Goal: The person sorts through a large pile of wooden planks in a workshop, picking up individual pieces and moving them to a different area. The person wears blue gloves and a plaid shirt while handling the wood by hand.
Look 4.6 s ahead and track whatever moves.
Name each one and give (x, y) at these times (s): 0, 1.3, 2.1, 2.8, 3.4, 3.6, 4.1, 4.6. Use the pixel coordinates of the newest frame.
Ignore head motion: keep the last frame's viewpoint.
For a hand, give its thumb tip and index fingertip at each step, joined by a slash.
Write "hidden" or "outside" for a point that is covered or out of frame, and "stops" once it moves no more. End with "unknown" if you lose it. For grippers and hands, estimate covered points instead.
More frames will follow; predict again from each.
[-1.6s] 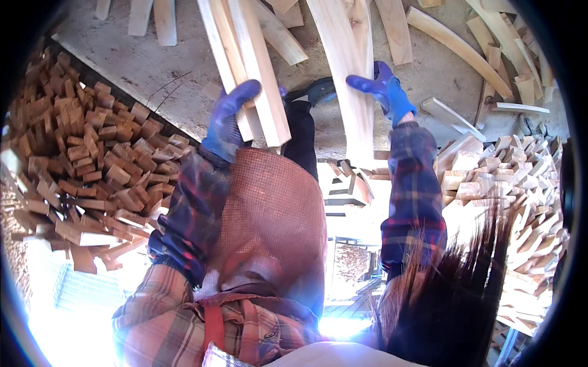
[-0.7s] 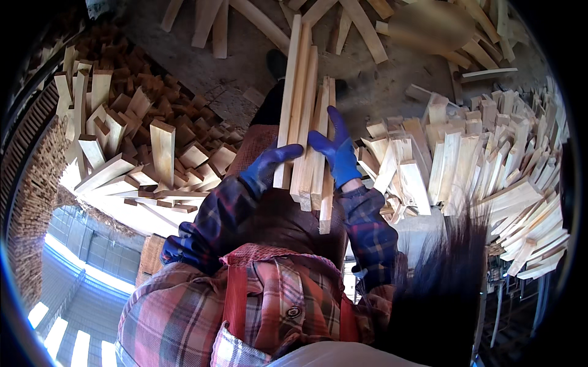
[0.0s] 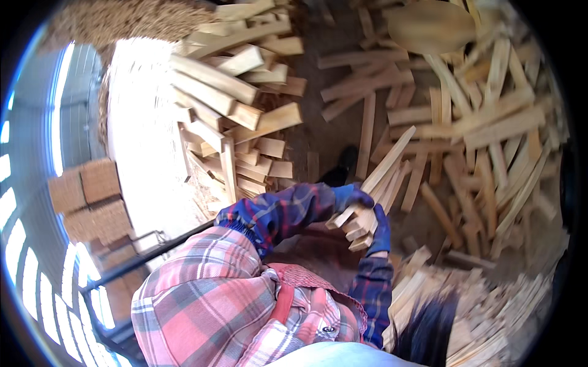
wide pale wooden plank: hidden (182, 144) (210, 147) (189, 141) (176, 142) (184, 140) (186, 168) (196, 186)
curved whitish wooden plank: hidden (216, 130) (221, 131) (202, 126) stops
narrow tan wooden plank: hidden (218, 173) (218, 173) (218, 173) (218, 173) (218, 173) (218, 173) (240, 192)
left hand: (365, 210)/(372, 199) (199, 158)/(190, 167) (208, 164)/(222, 168) (198, 156)/(207, 154) (184, 147)/(194, 145) (189, 136)/(201, 135) (191, 175)/(197, 169) (240, 244)/(245, 242)
right hand: (376, 204)/(372, 201) (394, 187)/(393, 191) (200, 127)/(189, 114) (200, 160)/(205, 150) (185, 158)/(191, 146) (194, 148)/(204, 143) (193, 182)/(201, 175) (245, 186)/(231, 181)

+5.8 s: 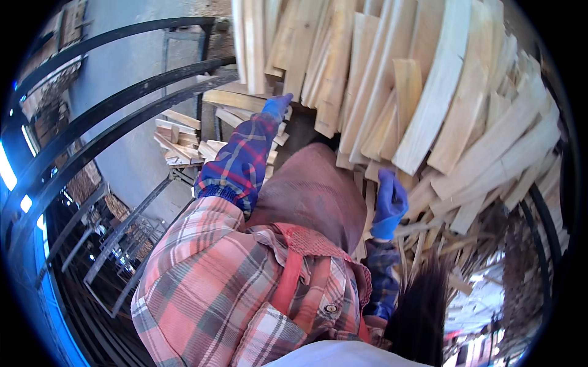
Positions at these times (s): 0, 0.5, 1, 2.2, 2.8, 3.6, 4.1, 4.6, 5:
curved whitish wooden plank: (438, 87) (438, 87) (438, 87) (434, 28) (480, 112) (466, 104) (392, 83) hidden hidden
curved cream wooden plank: (464, 106) (464, 106) (464, 106) (464, 106) (444, 19) (460, 32) (327, 38) hidden hidden
left hand: (287, 92)/(285, 100) (309, 125)/(328, 131) (327, 125)/(335, 125) (428, 74)/(416, 53) (451, 68)/(423, 21) (463, 56)/(459, 51) (285, 73)/(281, 69) (470, 198)/(488, 196) (487, 145)/(499, 145)
right hand: (388, 181)/(386, 174) (397, 198)/(393, 189) (361, 155)/(372, 147) (400, 187)/(413, 174) (463, 154)/(484, 134) (428, 162)/(463, 146) (322, 157)/(335, 133) (408, 201)/(401, 183) (404, 193)/(401, 176)

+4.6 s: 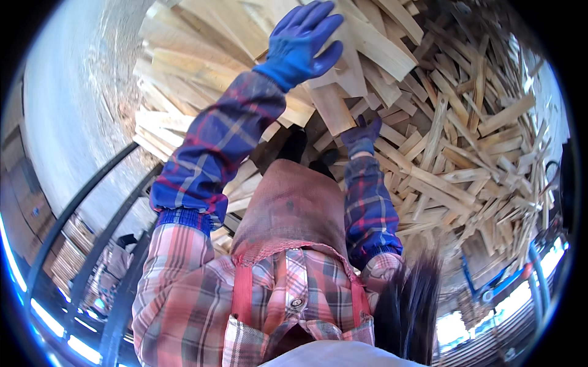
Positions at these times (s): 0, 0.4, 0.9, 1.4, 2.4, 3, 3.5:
left hand: (342, 45)/(344, 19) (300, 6)/outside outside outside outside outside outside
right hand: (378, 116)/(361, 112) (371, 114)/(356, 107) (400, 88)/(387, 82) (412, 96)/(397, 94) (400, 70)/(382, 66) (383, 83)/(363, 78) (374, 64)/(360, 61)

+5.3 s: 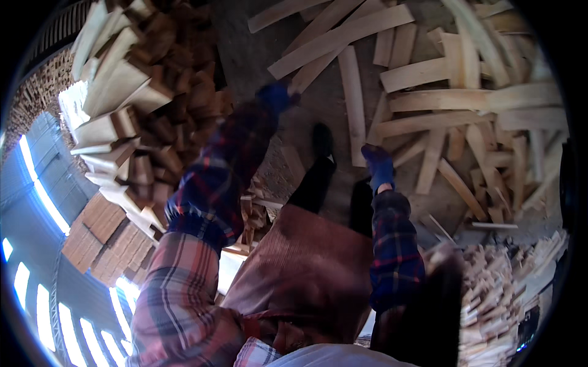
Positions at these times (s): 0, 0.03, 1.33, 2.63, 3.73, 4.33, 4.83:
bundle of curved wooden planks: (335, 41) (335, 41) (338, 83) (322, 198) hidden hidden hidden
long pale wooden plank: (353, 103) (353, 103) (359, 114) (366, 178) hidden hidden hidden
broad light wooden plank: hidden hidden hidden hidden (419, 88) (419, 88) (423, 124)
left hand: (300, 95)/(291, 80) (298, 80)/(287, 64) (334, 54)/(343, 57) (334, 187)/(337, 182) (329, 147)/(331, 137) (390, 108)/(386, 96) (416, 123)/(411, 112)
right hand: (362, 149)/(372, 147) (359, 141)/(372, 138) (357, 111)/(357, 106) (357, 188)/(361, 177) (403, 243)/(405, 238) (400, 155)/(401, 154) (395, 149)/(400, 156)

